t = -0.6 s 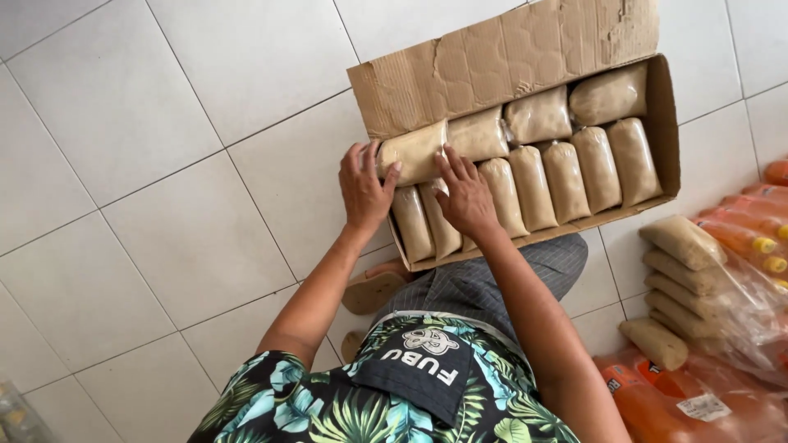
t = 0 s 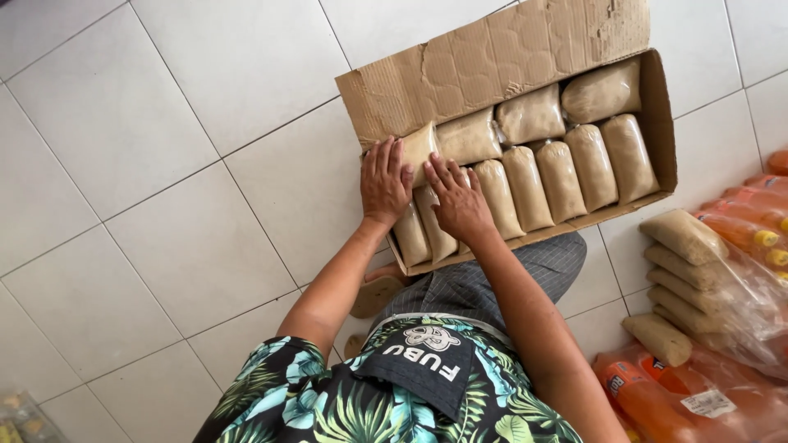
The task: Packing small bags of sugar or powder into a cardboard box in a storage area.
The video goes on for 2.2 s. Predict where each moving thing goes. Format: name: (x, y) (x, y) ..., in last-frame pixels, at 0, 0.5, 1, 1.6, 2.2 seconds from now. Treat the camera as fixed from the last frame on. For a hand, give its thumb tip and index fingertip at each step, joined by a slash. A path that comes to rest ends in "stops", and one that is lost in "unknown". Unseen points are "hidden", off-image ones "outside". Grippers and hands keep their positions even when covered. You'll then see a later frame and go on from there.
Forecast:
small clear bag of brown sugar: (658, 338) (658, 338) (658, 338) (684, 329) (574, 333)
left hand: (410, 167)/(398, 141) (410, 158)/(400, 138) (625, 313)/(617, 303) (589, 363)/(597, 360) (625, 368)/(642, 362)
right hand: (432, 208)/(428, 162) (474, 229)/(487, 198) (588, 334)/(595, 335) (745, 381)/(740, 375) (648, 417)/(648, 414)

